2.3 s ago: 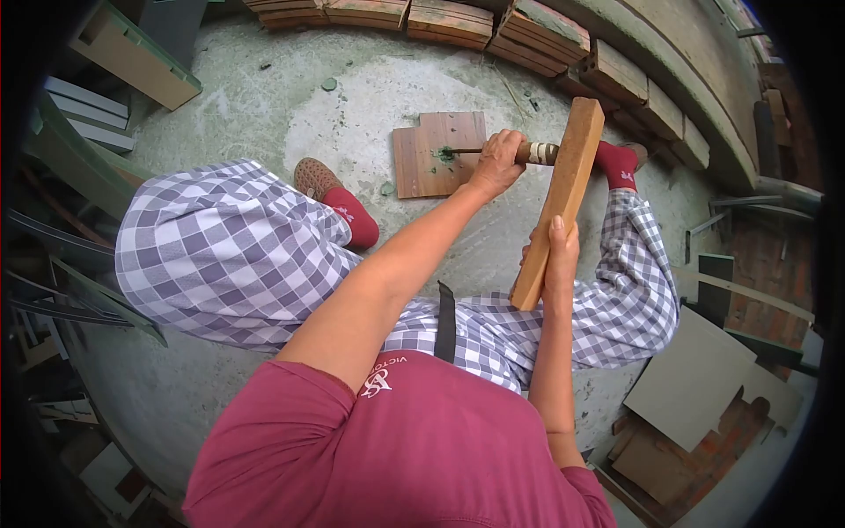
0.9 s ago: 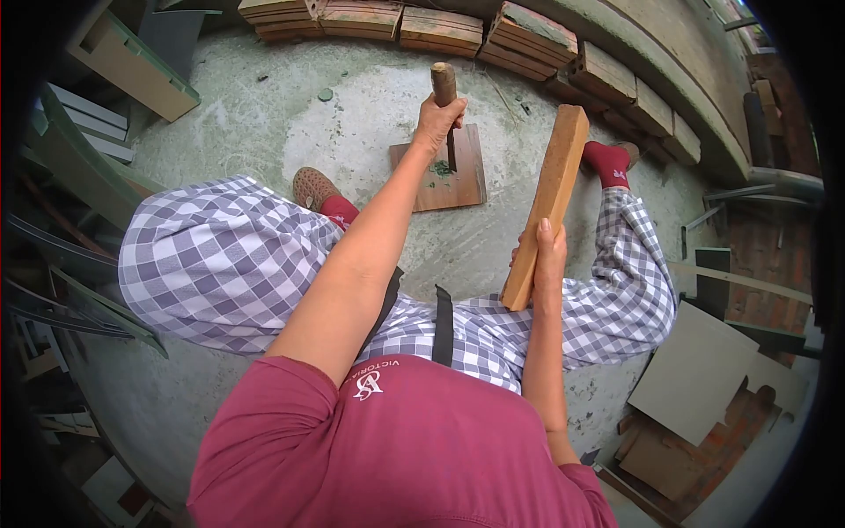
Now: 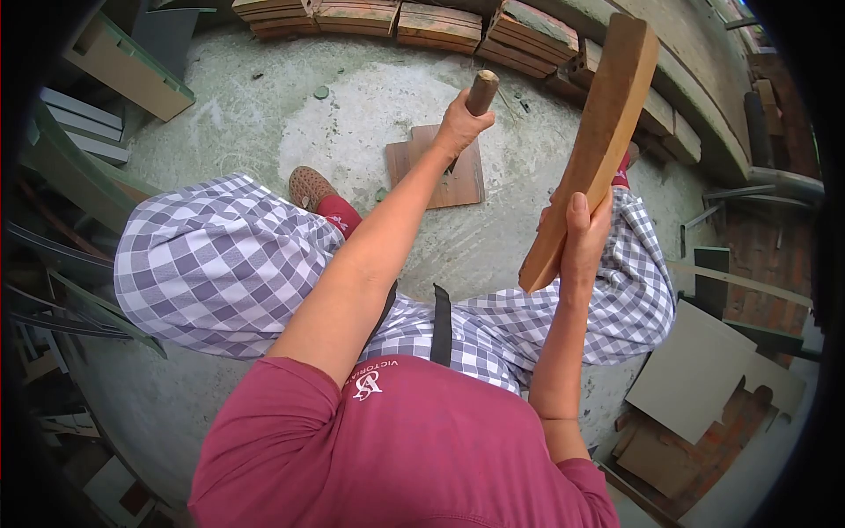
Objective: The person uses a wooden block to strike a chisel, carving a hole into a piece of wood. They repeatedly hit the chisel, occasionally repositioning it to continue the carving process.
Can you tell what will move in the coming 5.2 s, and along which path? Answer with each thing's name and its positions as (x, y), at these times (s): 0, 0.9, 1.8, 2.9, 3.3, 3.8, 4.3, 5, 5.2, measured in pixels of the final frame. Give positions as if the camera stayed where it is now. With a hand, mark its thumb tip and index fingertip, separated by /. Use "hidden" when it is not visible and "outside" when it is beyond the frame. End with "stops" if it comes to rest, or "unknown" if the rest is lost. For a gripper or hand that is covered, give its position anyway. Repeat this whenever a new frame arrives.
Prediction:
wooden-handled chisel: (471, 112) (486, 137) (478, 104) (493, 129) (497, 139) (492, 121) (452, 84) (459, 91) (466, 97)
long wooden block: (597, 152) (541, 172) (548, 192) (599, 147) (546, 179) (578, 201) (569, 199) (557, 196) (557, 195)
left hand: (494, 115)/(481, 101) (503, 149)/(498, 125) (506, 108)/(488, 78) (511, 140)/(506, 111) (509, 154)/(509, 128) (507, 133)/(514, 110) (475, 85)/(456, 69) (482, 104)/(472, 79) (492, 104)/(479, 83)
right hand: (573, 190)/(580, 174) (533, 190)/(535, 191) (544, 208)/(544, 213) (582, 174)/(589, 162) (541, 196)/(541, 199) (578, 209)/(566, 215) (569, 209)/(559, 215) (551, 210)/(551, 215) (550, 209)/(550, 215)

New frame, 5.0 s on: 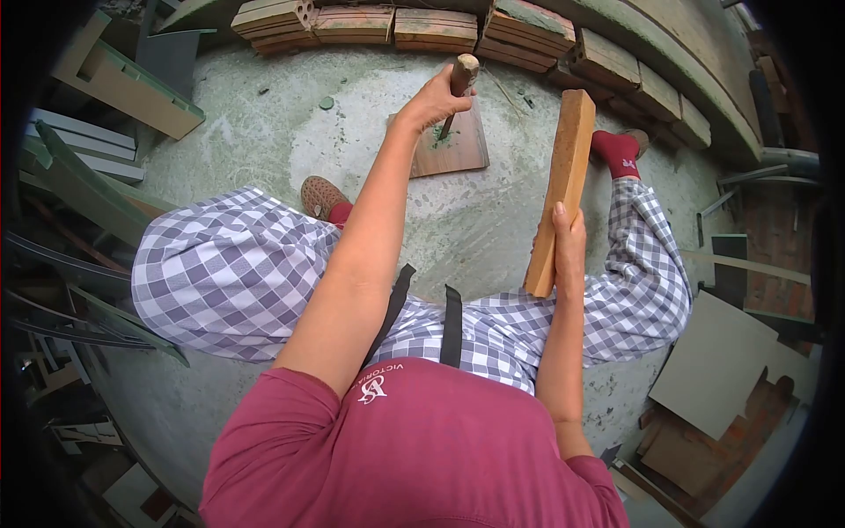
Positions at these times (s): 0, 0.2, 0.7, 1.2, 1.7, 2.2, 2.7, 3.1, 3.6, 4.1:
wooden-handled chisel: (457, 92) (464, 97) (474, 108) (481, 111) (481, 107) (482, 108) (490, 188) (489, 152) (429, 94) (449, 95)
long wooden block: (564, 190) (563, 189) (594, 130) (581, 108) (526, 129) (528, 130) (577, 168) (577, 173) (579, 166) (580, 158)
left hand: (480, 103)/(470, 79) (491, 102)/(477, 82) (499, 118)/(494, 103) (499, 125)/(502, 105) (499, 123)/(502, 106) (504, 123)/(502, 105) (509, 204)/(510, 195) (510, 158)/(507, 144) (453, 84)/(442, 86) (473, 91)/(456, 85)
right hand: (558, 205)/(560, 210) (557, 204)/(559, 210) (538, 178)/(571, 159) (541, 150)/(582, 134) (514, 162)/(550, 145) (507, 172)/(543, 151) (564, 181)/(571, 182) (566, 184)/(571, 187) unknown

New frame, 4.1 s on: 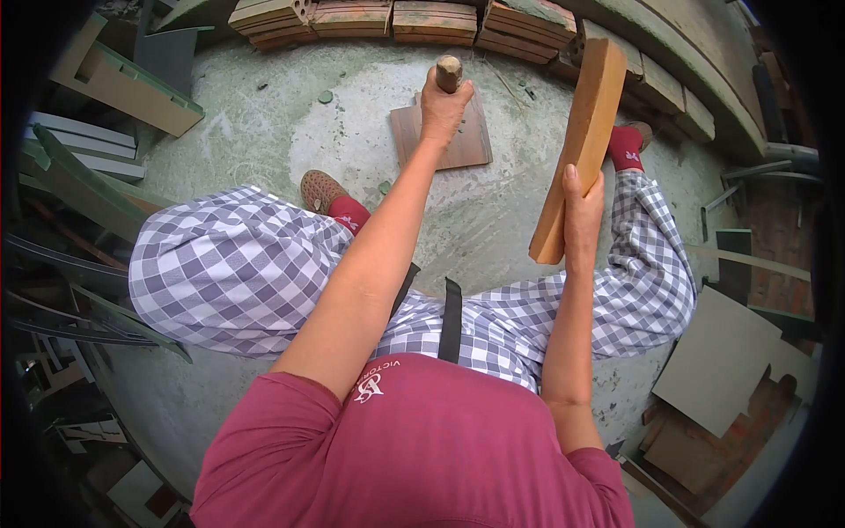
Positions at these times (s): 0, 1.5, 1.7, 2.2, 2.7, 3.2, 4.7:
wooden-handled chisel: (448, 86) (489, 132) (495, 156) (458, 95) (409, 78) (417, 80) (416, 94)
long wooden block: (582, 149) (541, 159) (559, 165) (578, 177) (567, 177) (554, 115) (452, 80)
left hand: (472, 82)/(455, 76) (524, 137)/(515, 127) (524, 164)/(520, 155) (483, 89)/(468, 77) (433, 70)/(418, 66) (441, 71)/(421, 66) (437, 76)/(430, 66)
right hand: (569, 165)/(579, 165) (521, 197)/(543, 183) (538, 193)/(553, 182) (565, 194)/(569, 191) (555, 192)/(557, 191) (543, 143)/(555, 134) (440, 108)/(469, 66)

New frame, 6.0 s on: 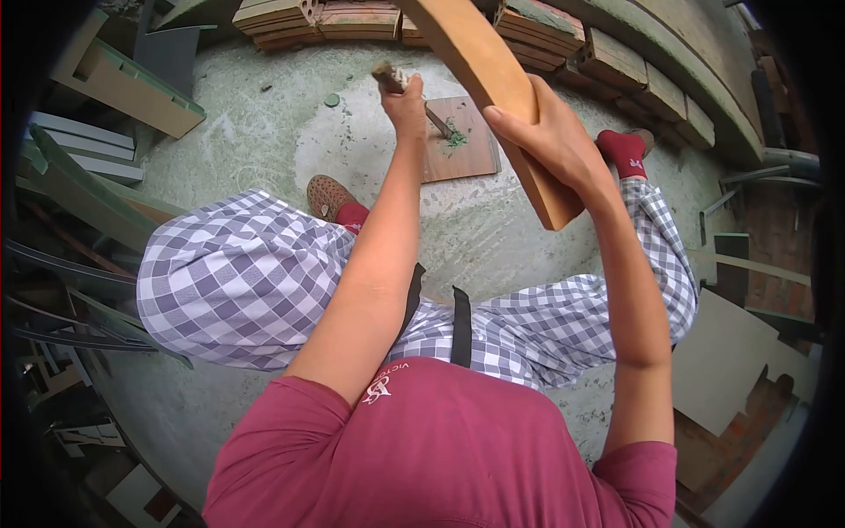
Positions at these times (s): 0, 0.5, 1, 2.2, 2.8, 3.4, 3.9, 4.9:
wooden-handled chisel: (409, 100) (407, 117) (420, 94) (437, 96) (442, 97) (452, 95) (451, 93) (456, 90)
long wooden block: (502, 90) (589, 159) (584, 175) (579, 167) (512, 124) (527, 72) (507, 86) (545, 83)
left hand: (417, 75)/(400, 71) (380, 95)/(380, 104) (428, 63)/(408, 67) (457, 69)/(431, 70) (471, 84)/(452, 81) (473, 86)/(455, 76) (472, 87)/(457, 75) (478, 82)/(463, 71)
right hand: (489, 115)/(515, 84) (585, 177)/(584, 177) (584, 193)/(582, 191) (575, 188)/(578, 182) (516, 147)/(543, 112) (506, 100)/(534, 72) (496, 113)/(523, 79) (518, 103)/(547, 61)

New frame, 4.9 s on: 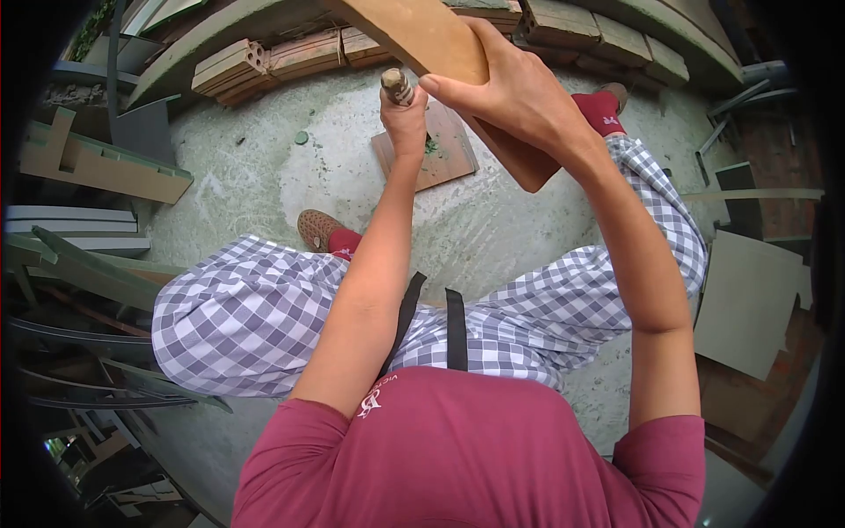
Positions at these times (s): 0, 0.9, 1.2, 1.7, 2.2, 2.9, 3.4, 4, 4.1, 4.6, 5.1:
wooden-handled chisel: (403, 99) (362, 137) (380, 116) (397, 108) (409, 100) (418, 100) (422, 100) (415, 100) (416, 100) (423, 104) (424, 104)
long wooden block: (456, 69) (545, 143) (554, 148) (548, 151) (533, 149) (542, 82) (520, 52) (463, 112) (472, 105) (475, 96) (503, 78)
left hand: (421, 86)/(404, 79) (331, 116)/(341, 126) (372, 89)/(372, 99) (406, 85)/(400, 91) (425, 85)/(415, 91) (440, 89)/(429, 84) (444, 93)/(433, 86) (443, 90)/(434, 83) (438, 95)/(428, 89) (444, 96)/(435, 88) (446, 97)/(438, 92)
right hand: (427, 99)/(458, 45) (545, 165)/(548, 159) (554, 171)/(556, 164) (548, 175)/(550, 163) (529, 174)/(535, 167) (518, 91)/(544, 58) (487, 46)/(515, 22) (451, 139)/(479, 106) (465, 129)/(494, 99) (461, 122)/(493, 92) (474, 80)/(500, 62)

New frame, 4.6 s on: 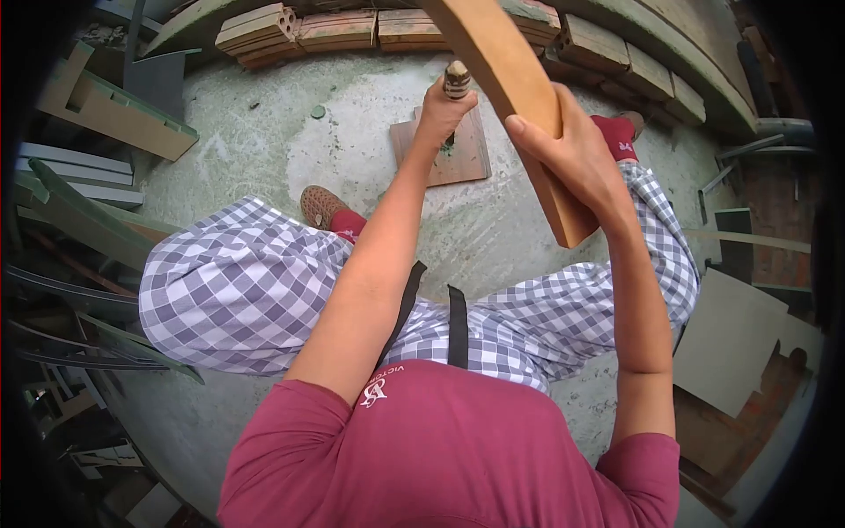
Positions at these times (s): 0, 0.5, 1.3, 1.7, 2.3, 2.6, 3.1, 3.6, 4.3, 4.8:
wooden-handled chisel: (454, 98) (456, 98) (467, 99) (474, 100) (490, 98) (508, 142) (428, 91) (445, 98) (488, 144) (490, 149)
long wooden block: (523, 99) (556, 88) (545, 90) (536, 96) (579, 147) (592, 170) (594, 171) (589, 175) (552, 179) (549, 200)
left hand: (477, 94)/(469, 85) (479, 95)/(471, 89) (486, 100)/(479, 93) (494, 102)/(488, 92) (506, 101)/(496, 91) (535, 146)/(532, 133) (446, 72)/(428, 70) (470, 91)/(451, 88) (520, 152)/(513, 139) (512, 152)/(506, 141)
right hand: (511, 121)/(536, 99) (536, 84)/(551, 72) (529, 93)/(547, 87) (525, 108)/(543, 94) (588, 156)/(571, 163) (602, 178)/(582, 186) (603, 178)/(583, 187) (597, 180)/(579, 188) (541, 205)/(557, 194) (555, 201)/(542, 212)

